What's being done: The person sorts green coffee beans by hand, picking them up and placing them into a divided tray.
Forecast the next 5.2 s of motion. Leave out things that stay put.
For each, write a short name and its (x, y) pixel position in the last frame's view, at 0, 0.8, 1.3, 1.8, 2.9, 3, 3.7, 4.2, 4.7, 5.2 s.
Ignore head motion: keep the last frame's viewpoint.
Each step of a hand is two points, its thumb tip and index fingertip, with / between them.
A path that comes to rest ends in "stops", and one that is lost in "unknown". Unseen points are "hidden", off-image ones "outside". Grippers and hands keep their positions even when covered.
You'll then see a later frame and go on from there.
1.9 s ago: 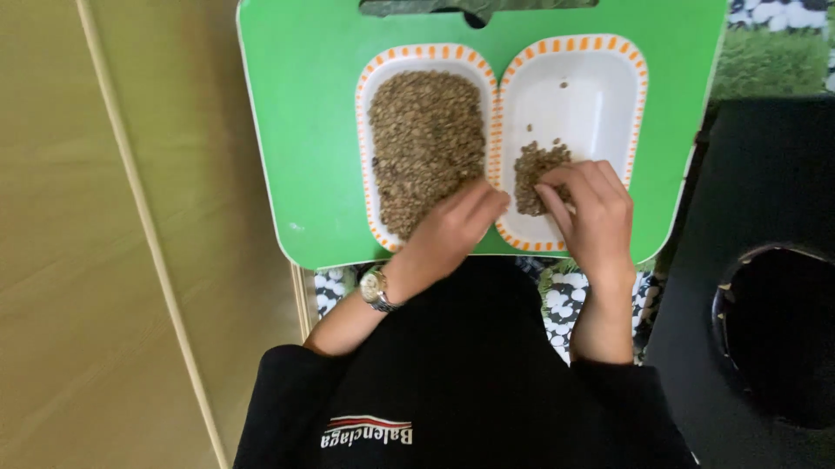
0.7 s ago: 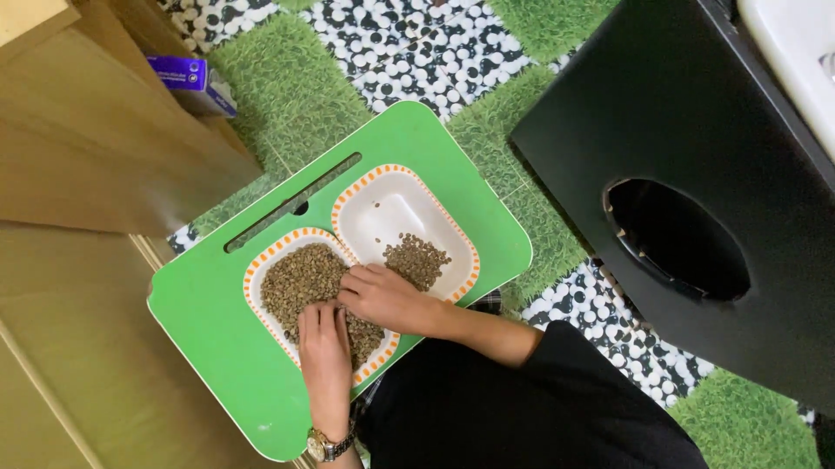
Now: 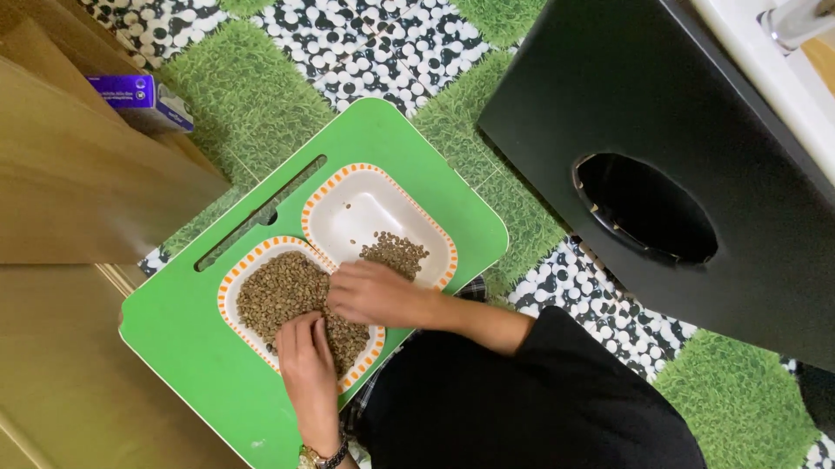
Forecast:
green coffee bean: (327, 305) (322, 324) (385, 270) hidden hidden hidden hidden hidden hidden hidden
green coffee bean: hidden hidden hidden hidden (256, 341) (256, 340) (266, 334) (336, 269) hidden hidden
green coffee bean: hidden hidden hidden hidden hidden hidden (246, 356) (243, 362) (303, 329) (330, 301)
left hand: (324, 325)/(318, 317) (322, 331)/(317, 329) (345, 331)/(342, 332) (329, 343)/(335, 338) (251, 360)/(245, 353) (251, 359)/(245, 352) (246, 357)/(246, 355) (242, 364)/(245, 363) (303, 335)/(304, 327) (337, 310)/(334, 300)
right hand: (336, 305)/(336, 301) (327, 328)/(327, 318) (386, 276)/(387, 265) (334, 340)/(328, 334) (263, 337)/(250, 334) (263, 338)/(252, 335) (271, 331)/(264, 331) (339, 265)/(335, 267) (308, 323)/(317, 315) (336, 303)/(343, 295)

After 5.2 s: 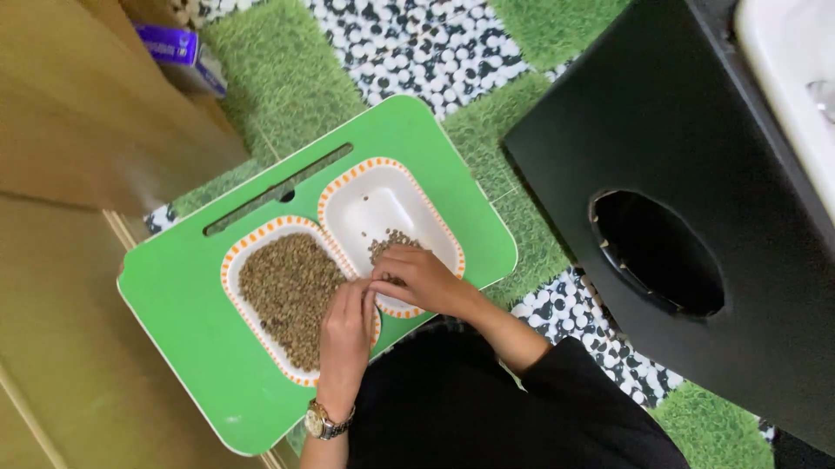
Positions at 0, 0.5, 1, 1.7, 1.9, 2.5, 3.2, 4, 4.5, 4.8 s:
green coffee bean: hidden hidden hidden (276, 305) (280, 307) (277, 311) (287, 311) (393, 260) hidden hidden
green coffee bean: hidden hidden hidden hidden hidden (270, 318) (273, 320) (291, 307) (391, 279) (405, 269)
left hand: (375, 295)/(373, 285) (350, 318)/(347, 311) (260, 330)/(249, 318) (272, 321)/(260, 307) (271, 325)/(262, 313) (273, 324)/(265, 312) (270, 322)/(271, 316) (291, 314)/(283, 309) (393, 292)/(388, 270) (406, 291)/(403, 260)
right hand: (373, 288)/(381, 282) (351, 276)/(344, 256) (289, 289)/(268, 270) (290, 306)/(275, 296) (292, 310)/(277, 301) (283, 312)/(274, 305) (286, 302)/(287, 305) (409, 262)/(399, 260) (395, 286)/(401, 281) (407, 286)/(417, 286)

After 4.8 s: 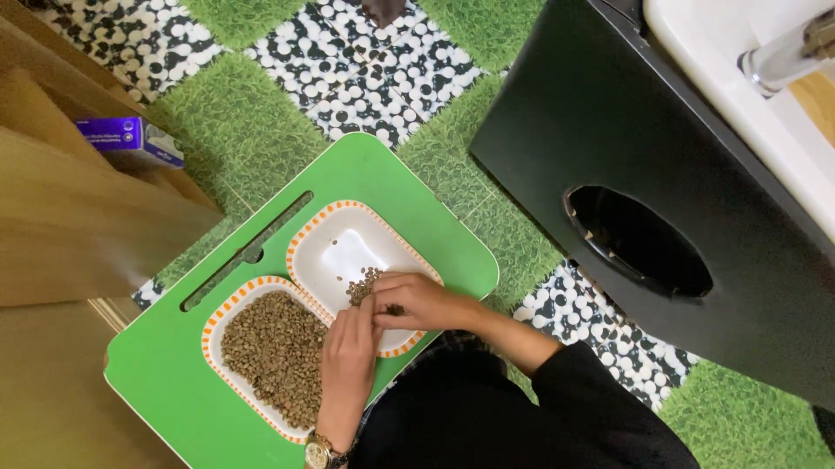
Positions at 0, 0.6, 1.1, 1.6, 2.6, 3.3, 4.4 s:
left hand: (379, 324)/(369, 295) (255, 348)/(232, 331) (250, 352)/(244, 333) (226, 375)/(220, 356) (256, 359)/(249, 354) (259, 353)/(247, 356) (254, 357)/(239, 353)
right hand: (376, 321)/(387, 318) (305, 337)/(299, 311) (272, 344)/(275, 326) (248, 352)/(241, 345) (260, 342)/(262, 334) stops

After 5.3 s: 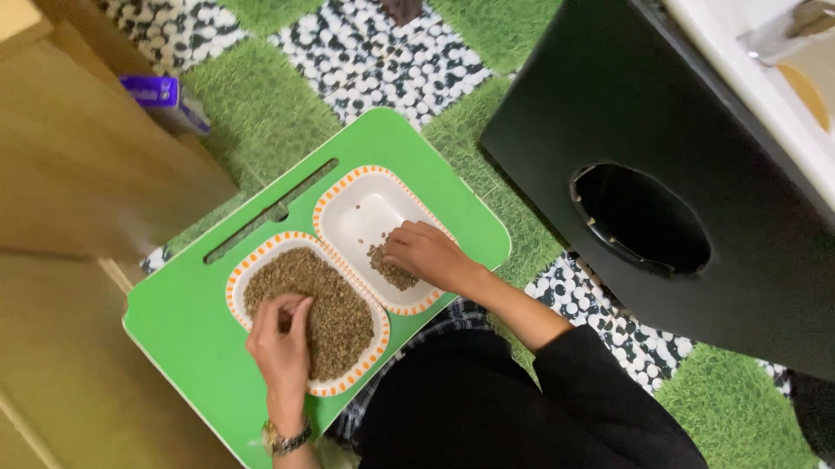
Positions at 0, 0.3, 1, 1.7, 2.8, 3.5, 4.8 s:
green coffee bean: (309, 298) (379, 297) (373, 317) hidden hidden hidden hidden
green coffee bean: hidden hidden hidden hidden (258, 297) (348, 290) hidden
left hand: (309, 301)/(299, 296) (383, 295)/(384, 291) (378, 318)/(367, 324) (229, 349)/(224, 327) (241, 362)/(232, 356) (234, 334)/(239, 326) (255, 344)/(256, 340)
right hand: (387, 260)/(391, 254) (404, 257)/(398, 249) (362, 275)/(358, 267) (246, 310)/(235, 307) (265, 297)/(259, 292) (350, 292)/(349, 283) (308, 305)/(311, 300)

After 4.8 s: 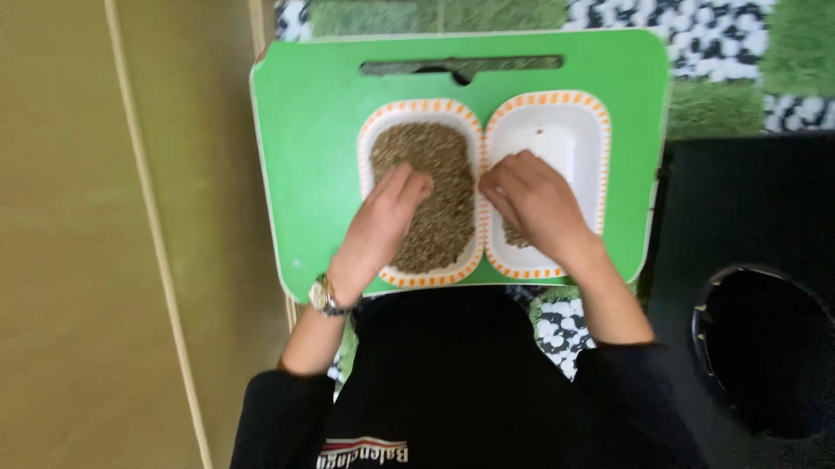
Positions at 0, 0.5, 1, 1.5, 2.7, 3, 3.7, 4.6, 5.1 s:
green coffee bean: (431, 185) (509, 219) (547, 232) hidden hidden hidden hidden hidden hidden
green coffee bean: (481, 185) (539, 216) hidden hidden hidden hidden hidden hidden hidden
left hand: (427, 191)/(429, 187) (504, 228)/(509, 223) (549, 237)/(539, 234) (457, 223)/(449, 218) (430, 216)/(435, 207) (423, 214)/(426, 208) (434, 215)/(429, 206) (441, 206)/(434, 201) (445, 205)/(437, 204)
right hand: (485, 188)/(490, 186) (539, 218)/(548, 216) (564, 220)/(569, 220) (499, 220)/(505, 203) (459, 206)/(454, 191) (458, 207)/(458, 190) (450, 206)/(450, 201) stops

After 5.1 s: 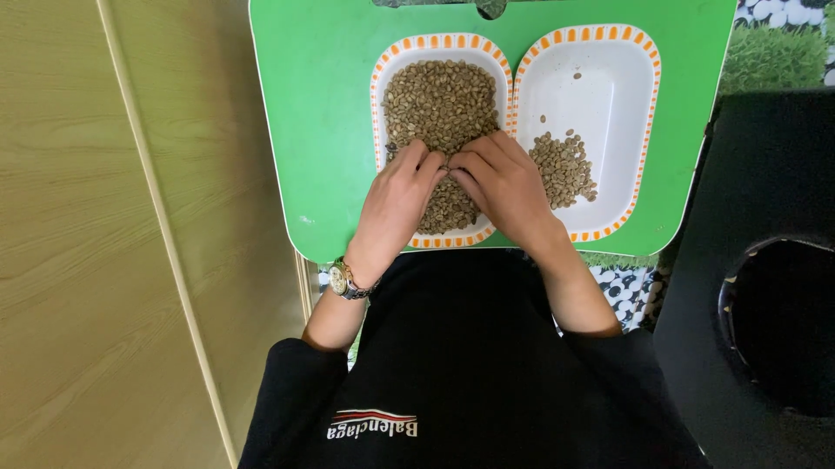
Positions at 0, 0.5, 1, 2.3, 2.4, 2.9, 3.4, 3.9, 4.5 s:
green coffee bean: (450, 168) (450, 173) (498, 175) (593, 159) hidden hidden hidden hidden hidden
green coffee bean: (444, 167) (446, 172) (493, 169) (555, 175) hidden hidden hidden hidden hidden
left hand: (446, 165)/(438, 164) (446, 170)/(444, 173) (494, 178)/(495, 180) (555, 191)/(543, 175) (557, 192)/(532, 178) (445, 177)/(430, 166) (449, 176)/(444, 166) (422, 168)/(431, 158) (417, 165)/(419, 155)
right hand: (454, 164)/(452, 161) (450, 171)/(456, 170) (500, 173)/(503, 176) (591, 165)/(599, 164) (578, 160)/(586, 157) (460, 169)/(471, 145) (460, 165)/(466, 151) (461, 165)/(462, 153) (470, 155)/(467, 140)

